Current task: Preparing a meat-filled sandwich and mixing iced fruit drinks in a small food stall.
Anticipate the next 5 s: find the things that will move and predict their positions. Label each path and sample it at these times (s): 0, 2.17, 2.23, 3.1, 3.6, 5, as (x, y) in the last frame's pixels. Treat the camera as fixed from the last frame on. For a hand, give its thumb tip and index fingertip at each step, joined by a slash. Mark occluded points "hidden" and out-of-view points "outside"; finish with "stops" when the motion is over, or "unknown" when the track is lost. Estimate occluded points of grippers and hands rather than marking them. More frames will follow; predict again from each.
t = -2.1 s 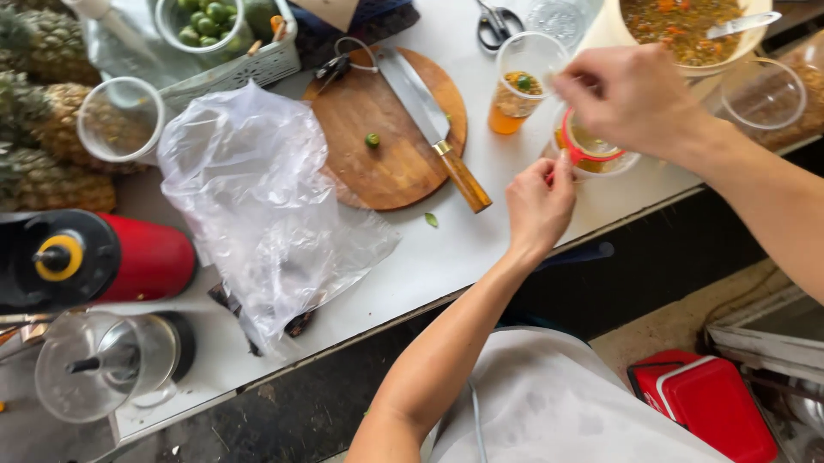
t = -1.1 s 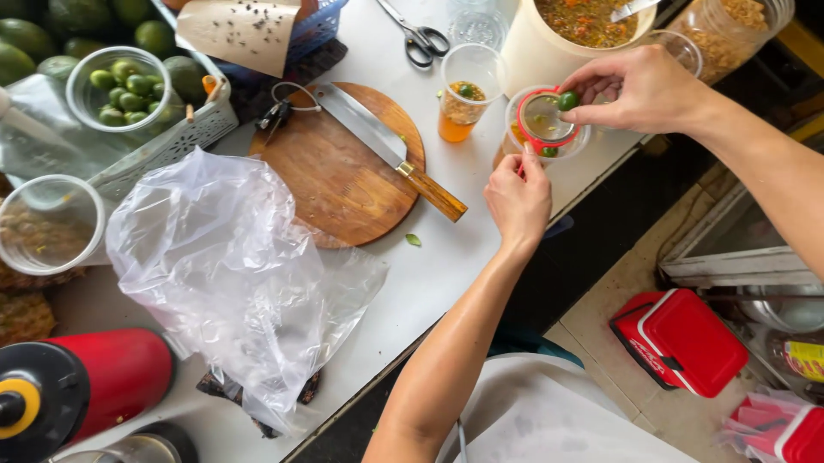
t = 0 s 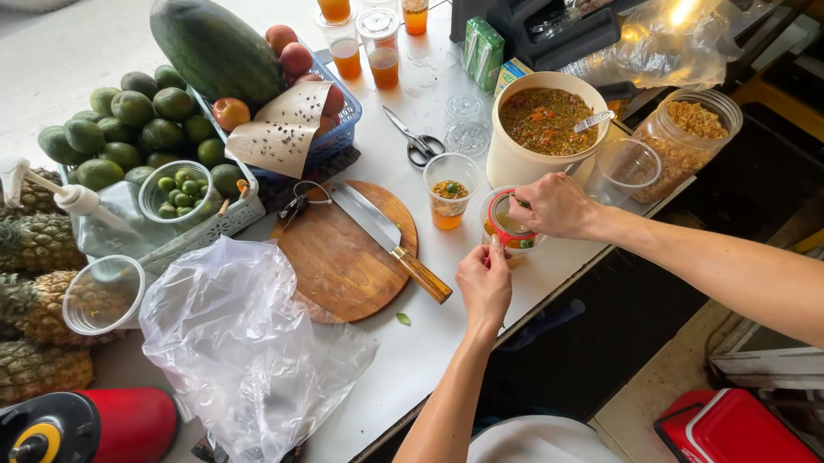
small red-rimmed strainer: (512, 217) (61, 287) (75, 286) hidden hidden hidden
large clear plastic cup of orange fruit drink: (510, 228) hidden (520, 228) outside outside (765, 428)
left hand: (494, 237)/(509, 257) (56, 316)/(69, 325) (81, 299)/(78, 326) (425, 199)/(421, 181) outside/(784, 355) (729, 423)/(725, 398)

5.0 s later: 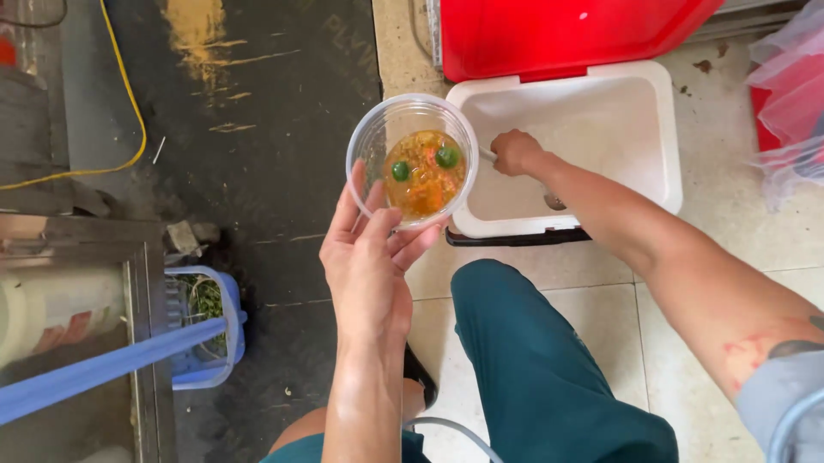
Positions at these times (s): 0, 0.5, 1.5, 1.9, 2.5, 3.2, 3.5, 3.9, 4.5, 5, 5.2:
large clear plastic cup of orange fruit drink: (415, 165) (402, 171) (461, 164) (524, 133) (420, 162) (482, 151) (528, 132) (458, 153) (446, 164) (521, 122) (513, 129)
metal ladle: (528, 180) (585, 148) (583, 149) (594, 112) (507, 179) (625, 119) (601, 111) (531, 136) (534, 175) (596, 102) (608, 46)
left hand: (391, 218)/(358, 163) (386, 224)/(346, 170) (438, 199)/(419, 147) (503, 160)/(486, 115) (403, 201)/(370, 156) (464, 182)/(441, 136) (507, 162)/(484, 115) (441, 193)/(404, 146) (430, 198)/(397, 153) (504, 149)/(477, 108) (491, 157)/(462, 121)
right hand: (503, 164)/(501, 159) (612, 143)/(611, 145) (660, 144)/(654, 142) (693, 144)/(676, 128) (532, 180)/(533, 187) (732, 110)/(719, 111) (692, 156)/(678, 136) (559, 156)/(561, 165) (598, 155)/(590, 162) (702, 126)/(686, 106) (675, 124)/(665, 107)

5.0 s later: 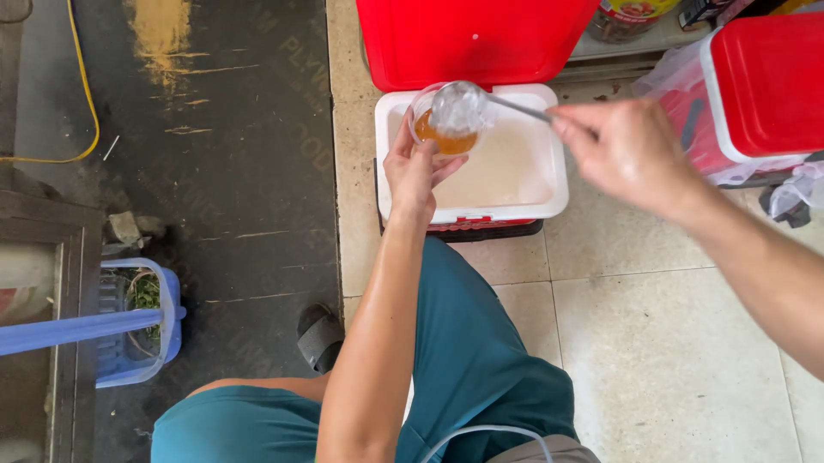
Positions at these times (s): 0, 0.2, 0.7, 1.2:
large clear plastic cup of orange fruit drink: (447, 123) (441, 129) (352, 151) (370, 151)
metal ladle: (494, 102) (509, 64) (437, 193) (462, 175)
left hand: (432, 144)/(412, 111) (421, 150)/(400, 121) (342, 181)/(309, 147) (357, 182)/(327, 145)
right hand: (569, 120)/(560, 107) (562, 127)/(555, 114) (460, 189)/(464, 194) (512, 159)/(506, 166)

